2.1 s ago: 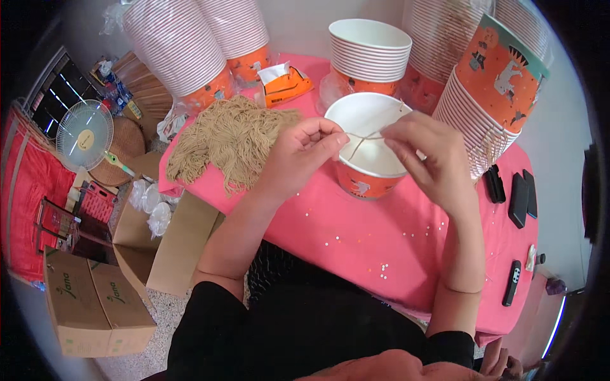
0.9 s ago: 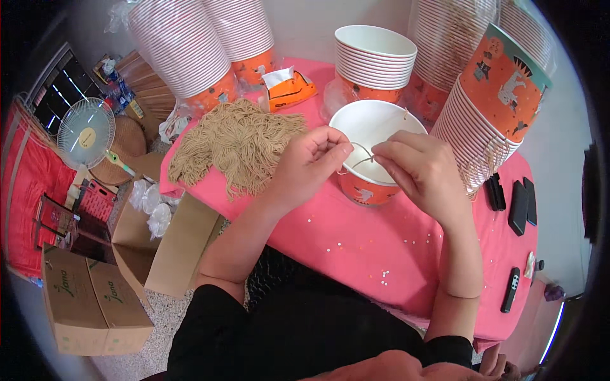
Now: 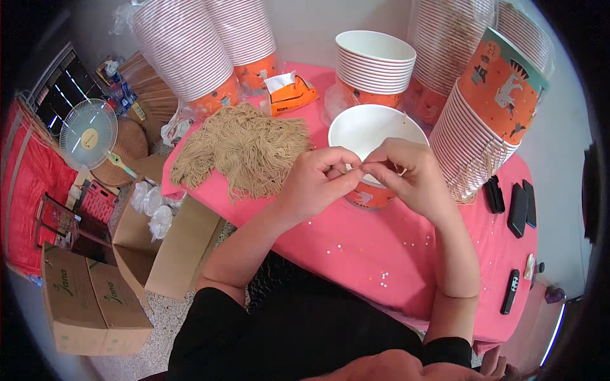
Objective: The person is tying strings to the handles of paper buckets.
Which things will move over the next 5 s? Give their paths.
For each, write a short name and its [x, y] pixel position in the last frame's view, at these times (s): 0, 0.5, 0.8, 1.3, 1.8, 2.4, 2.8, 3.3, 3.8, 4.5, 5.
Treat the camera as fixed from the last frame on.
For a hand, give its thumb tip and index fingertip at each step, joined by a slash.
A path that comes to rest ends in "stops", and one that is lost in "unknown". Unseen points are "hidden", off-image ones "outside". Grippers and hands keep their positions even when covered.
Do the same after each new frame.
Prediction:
tan string: [361, 168] [361, 164] [365, 167] [354, 160] [350, 164] [354, 167] [360, 161] [361, 160] [363, 157] [365, 157] [369, 158]
left hand: [359, 174]/[357, 171] [353, 168]/[356, 159] [353, 168]/[359, 159] [344, 164]/[344, 157] [338, 164]/[341, 164] [343, 166]/[348, 166] [346, 162]/[350, 158] [347, 165]/[348, 154] [354, 159]/[357, 156] [349, 161]/[351, 156] [354, 165]/[355, 160]
right hand: [371, 169]/[371, 166] [370, 165]/[371, 170] [369, 163]/[372, 169] [368, 170]/[371, 161] [364, 170]/[367, 164] [364, 172]/[366, 166] [367, 167]/[370, 161] [373, 163]/[375, 160] [375, 161]/[378, 159] [380, 162]/[384, 157] [386, 158]/[391, 153]

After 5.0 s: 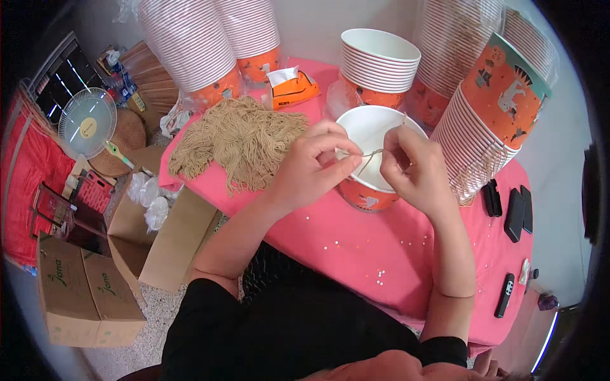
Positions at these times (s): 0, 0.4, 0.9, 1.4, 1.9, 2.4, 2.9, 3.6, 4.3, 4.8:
orange paper bucket: [378, 157] [378, 157] [391, 170] [387, 169] [389, 166] [391, 166] [363, 123] [514, 29] [524, 69] [511, 94]
tan string: [371, 154] [370, 172] [385, 142] [379, 161] [360, 161] [386, 162] [370, 136] [468, 111] [515, 103] [536, 138]
left hand: [355, 161]/[356, 156] [366, 161]/[364, 160] [347, 165]/[345, 165] [341, 161]/[343, 159] [344, 170]/[346, 167] [344, 176]/[348, 154] [318, 138]/[308, 130] [331, 149]/[333, 143] [333, 164]/[336, 160] [334, 170]/[337, 166]
right hand: [387, 156]/[393, 150] [386, 163]/[392, 156] [423, 130]/[427, 126] [403, 165]/[397, 144] [376, 164]/[381, 162] [410, 171]/[404, 153] [414, 175]/[412, 140] unknown

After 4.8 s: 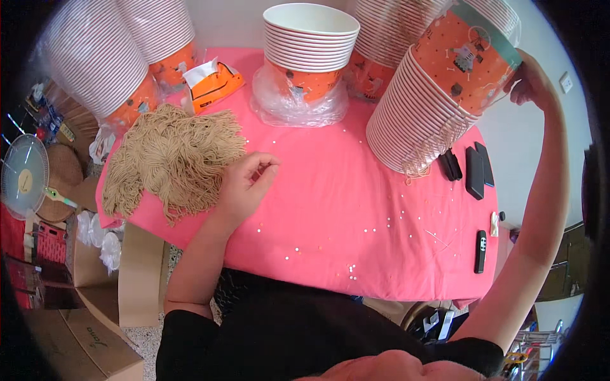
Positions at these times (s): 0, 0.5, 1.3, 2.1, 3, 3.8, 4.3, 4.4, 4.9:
orange paper bucket: [311, 25] [311, 25] [301, 17] [311, 137] [310, 136] [308, 137] [304, 144] [306, 145] [315, 145]
left hand: [275, 170]/[277, 165] [285, 172]/[286, 166] [297, 183]/[296, 179] [235, 156]/[235, 149] [276, 191]/[271, 185] [259, 186]/[267, 163] [236, 179]/[248, 168] [240, 192]/[251, 183] [255, 203]/[268, 197]
right hand: [510, 48]/[502, 64] [511, 14]/[510, 1] [326, 27]/[333, 27] [357, 148]/[375, 123] [367, 160]/[364, 139] [360, 174]/[356, 174] [360, 191]/[359, 187] [354, 198]/[349, 184] [317, 221]/[301, 201]

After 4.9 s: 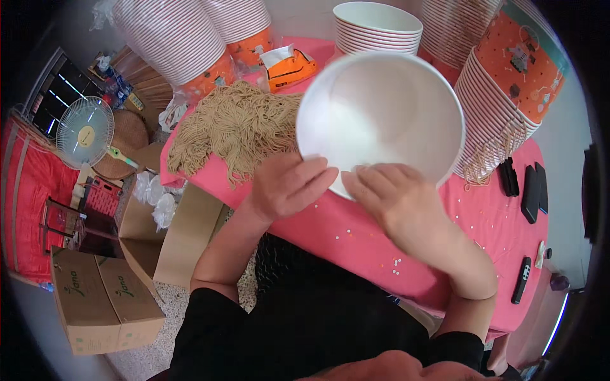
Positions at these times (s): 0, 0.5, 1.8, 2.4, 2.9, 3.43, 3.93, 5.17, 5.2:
orange paper bucket: [380, 127] [393, 136] [410, 126] stops
tan string: hidden hidden hidden [365, 162] [388, 155] [395, 149] [390, 148] [371, 159] [372, 158]
left hand: [318, 176]/[331, 170] [373, 165]/[385, 125] [347, 175]/[346, 168] [360, 168]/[359, 165] [384, 161]/[376, 135] [391, 150]/[381, 133] [391, 151]/[377, 141] [336, 174]/[349, 163] [341, 178]/[357, 167]
right hand: [374, 202]/[361, 179] [408, 174]/[402, 162] [418, 161]/[409, 147] [418, 164]/[415, 140] [414, 162]/[414, 146] [417, 140]/[412, 134] [399, 146]/[393, 145] [536, 184]/[538, 180] [529, 186]/[531, 179]

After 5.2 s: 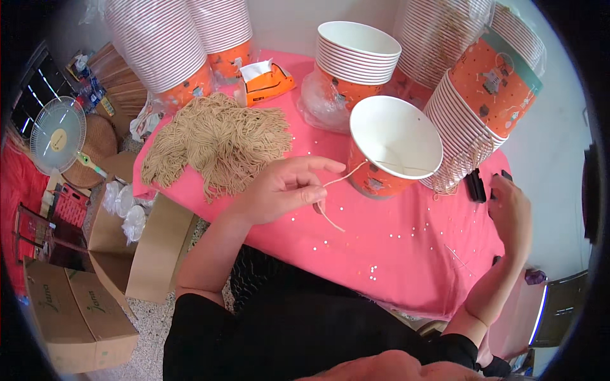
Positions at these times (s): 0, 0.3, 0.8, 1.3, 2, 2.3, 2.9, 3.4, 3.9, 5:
tan string: [349, 173] [364, 163] [357, 159] [349, 161] [361, 131] [359, 137] [368, 133] [363, 144] stops
left hand: [320, 192]/[334, 182] [331, 184]/[345, 170] [332, 135]/[333, 131] [345, 121]/[347, 126] [352, 129]/[354, 131] [350, 128]/[354, 131] [344, 131]/[348, 128] [355, 143]/[360, 135] [356, 149]/[357, 139] [352, 145]/[356, 144]
right hand: [496, 192]/[498, 186] [428, 180]/[430, 166] [427, 170]/[429, 163] [417, 163]/[411, 163] [390, 133]/[393, 121] [370, 159]/[376, 146] [410, 140]/[410, 135] [373, 143]/[375, 134] [369, 145]/[370, 142] [368, 146]/[369, 145]

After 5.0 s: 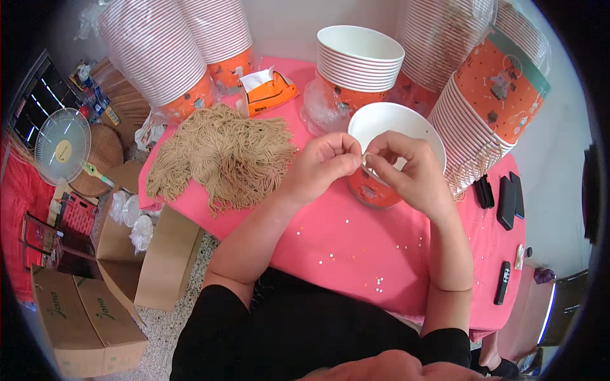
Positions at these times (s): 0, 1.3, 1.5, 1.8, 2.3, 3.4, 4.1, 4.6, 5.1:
right hand: [373, 158]/[374, 158] [374, 156]/[379, 152] [377, 153]/[382, 149] [378, 154]/[382, 151] [377, 156]/[382, 152] [383, 155]/[388, 151] [374, 156]/[374, 143] [375, 156]/[378, 155] [377, 155]/[383, 149]

